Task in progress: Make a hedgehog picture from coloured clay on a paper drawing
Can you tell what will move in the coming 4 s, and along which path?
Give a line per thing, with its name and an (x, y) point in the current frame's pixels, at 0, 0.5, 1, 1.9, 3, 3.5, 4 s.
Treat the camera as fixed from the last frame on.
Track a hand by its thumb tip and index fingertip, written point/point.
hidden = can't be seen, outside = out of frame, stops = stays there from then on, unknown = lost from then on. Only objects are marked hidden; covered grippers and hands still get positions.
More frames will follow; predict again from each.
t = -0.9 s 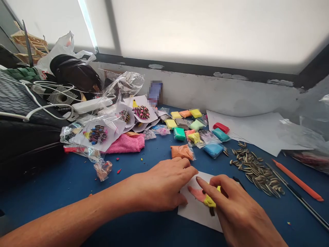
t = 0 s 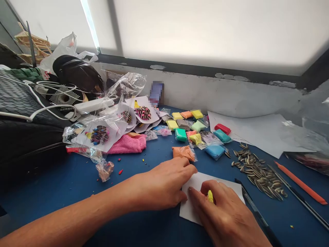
left hand: (184, 198)/(197, 181) (184, 197)/(196, 182) (185, 199)/(195, 176) (184, 198)/(182, 179) (188, 172)/(192, 166) (183, 163)/(192, 154) (190, 212)/(192, 184)
right hand: (198, 204)/(191, 195) (200, 211)/(190, 193) (203, 206)/(191, 188) (206, 208)/(195, 188) (203, 209)/(195, 196) (202, 214)/(192, 192) (204, 213)/(193, 191)

